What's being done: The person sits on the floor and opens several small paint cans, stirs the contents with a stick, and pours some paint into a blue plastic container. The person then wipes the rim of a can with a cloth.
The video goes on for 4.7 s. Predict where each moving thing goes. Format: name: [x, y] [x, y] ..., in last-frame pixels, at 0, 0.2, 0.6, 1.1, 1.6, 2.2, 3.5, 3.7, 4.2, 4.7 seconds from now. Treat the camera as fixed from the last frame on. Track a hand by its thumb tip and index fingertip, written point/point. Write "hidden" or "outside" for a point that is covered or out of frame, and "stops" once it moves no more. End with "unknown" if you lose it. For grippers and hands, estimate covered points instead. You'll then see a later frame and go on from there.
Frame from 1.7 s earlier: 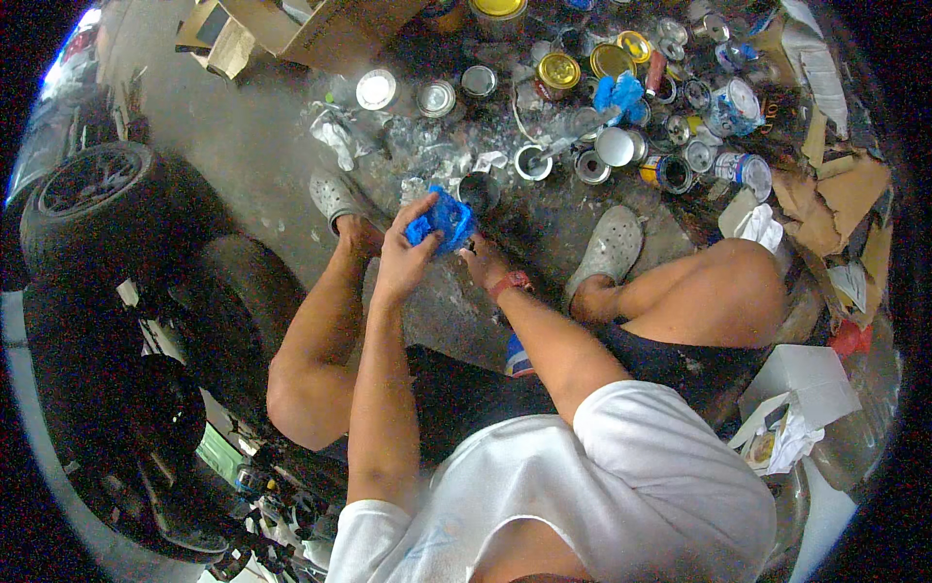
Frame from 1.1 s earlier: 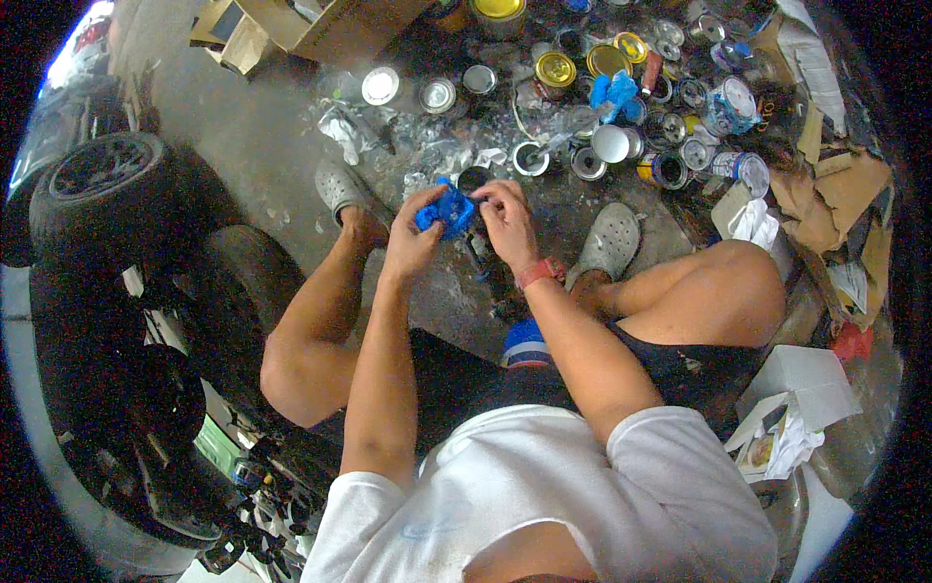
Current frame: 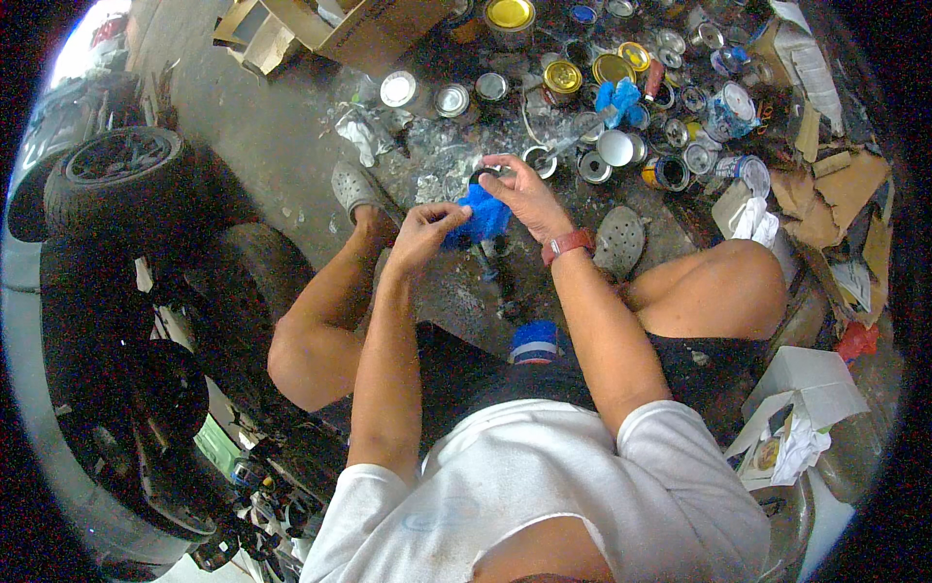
blue straining cloth: [479, 214] [464, 196] [468, 206] [478, 199] [486, 189] [491, 190] [497, 191] stops
left hand: [464, 208]/[464, 215] [452, 197]/[453, 199] [435, 203]/[434, 191] [447, 216]/[456, 191] [468, 208]/[465, 167] [504, 210]/[484, 168] [499, 222]/[484, 201] [502, 223]/[487, 202] stops
right hand: [477, 183]/[484, 161] [475, 197]/[491, 173] [487, 203]/[494, 189] [501, 206]/[500, 174] [495, 216]/[505, 188] [499, 216]/[512, 187] [561, 165]/[571, 162] [549, 159]/[558, 159] stops

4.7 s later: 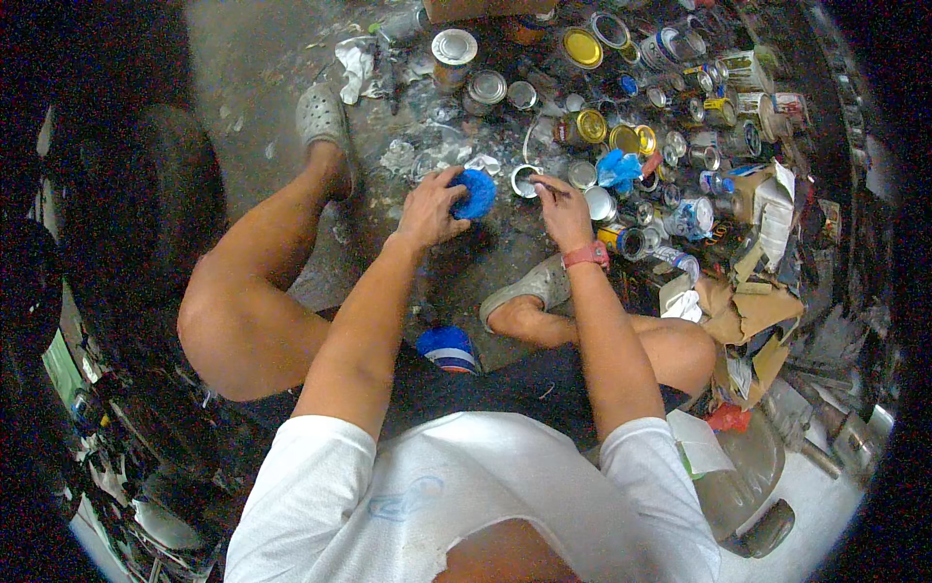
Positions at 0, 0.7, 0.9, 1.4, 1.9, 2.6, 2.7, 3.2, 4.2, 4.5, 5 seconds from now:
blue straining cloth: [473, 194] [473, 193] [471, 194] [469, 194] [472, 194] [460, 196] [457, 195] [455, 200] [464, 205] [466, 200] [473, 195]
long stirring stick: [553, 189] [551, 188] [550, 186] [553, 181] [559, 189] [599, 200] [600, 192] [585, 125] stops
small open can of silver paint: [526, 181] [526, 181] [526, 181] [526, 181] [526, 181] [526, 181] [526, 181] [526, 181] [525, 190] [523, 188] [498, 210]
left hand: [463, 229]/[461, 193] [460, 224]/[462, 195] [459, 224]/[461, 194] [458, 226]/[459, 195] [458, 223]/[460, 194] [449, 221]/[452, 193] [445, 221]/[449, 193] [444, 230]/[448, 200] [451, 235]/[456, 198] [456, 232]/[455, 186] [466, 228]/[457, 170]
right hand: [541, 186]/[542, 187] [537, 184]/[539, 185] [535, 181]/[536, 182] [540, 181]/[545, 182] [541, 188]/[541, 189] [607, 193]/[598, 193] [618, 193]/[606, 188] [597, 136]/[588, 135] [496, 190]/[550, 184] [505, 198]/[550, 171] [491, 236]/[511, 177]

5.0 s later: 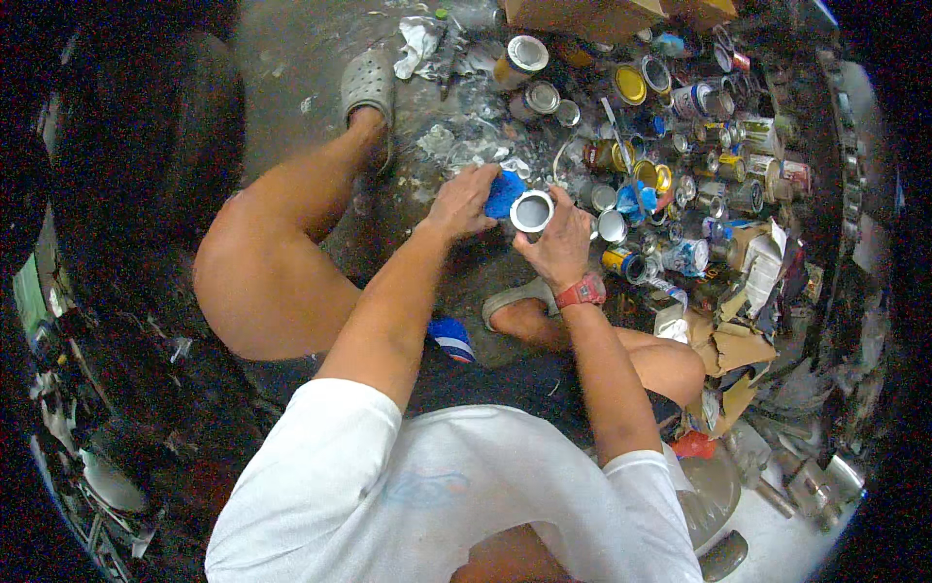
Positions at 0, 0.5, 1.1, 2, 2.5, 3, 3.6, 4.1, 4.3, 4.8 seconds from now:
blue straining cloth: [504, 194] [508, 188] [506, 188] [508, 196] [499, 201] [484, 201] [481, 196] [481, 218] [479, 220] [538, 211]
spray gun with metal cup: hidden hidden hidden hidden hidden hidden [641, 227] [641, 227] [533, 196] [505, 194]
small open can of silver paint: [533, 213] [520, 207] [509, 191] [536, 204] [552, 188] stops
left hand: [490, 224]/[495, 167] [494, 224]/[499, 167] [496, 220]/[501, 165] [494, 223]/[498, 169] [486, 225]/[493, 172] [482, 224]/[490, 171] [476, 189]/[473, 162] [475, 194]/[471, 173] [441, 205]/[427, 187] [443, 216]/[430, 194]
right hand: [517, 236]/[552, 185] [519, 235]/[537, 176] [517, 222]/[520, 161] [528, 225]/[569, 178] [534, 202]/[568, 172] [505, 211]/[504, 207] [497, 207]/[501, 201] [495, 208]/[501, 208] [495, 209]/[501, 207] [545, 195]/[550, 193]

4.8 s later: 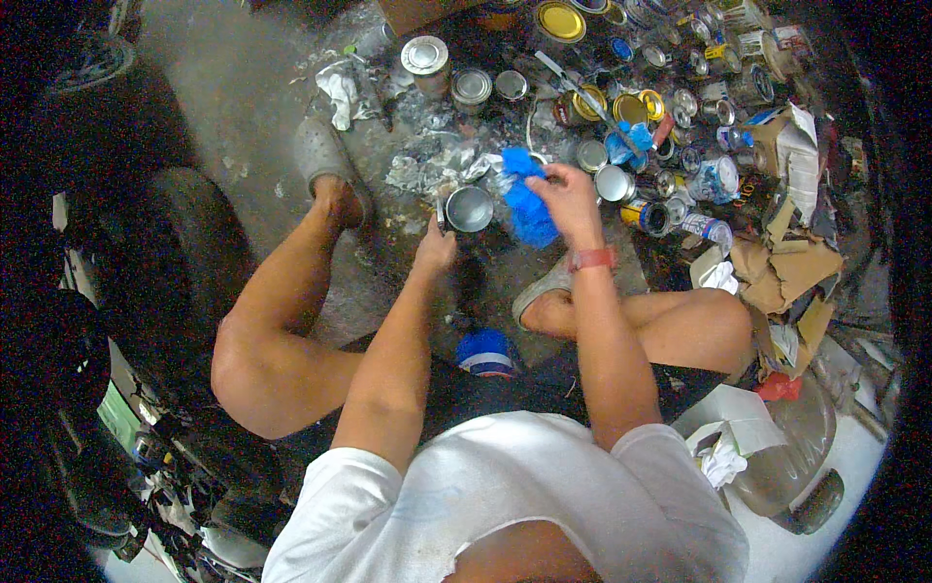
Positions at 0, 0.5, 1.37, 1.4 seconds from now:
blue straining cloth: [529, 200] [536, 178] [574, 204] [574, 204]
spray gun with metal cup: [465, 211] [470, 221] hidden outside
left hand: [452, 232]/[435, 213] [449, 241]/[431, 223] [483, 222]/[442, 166] [492, 218]/[449, 164]
right hand: [528, 182]/[535, 176] [546, 161]/[561, 142] [585, 176]/[614, 185] [590, 177]/[617, 187]

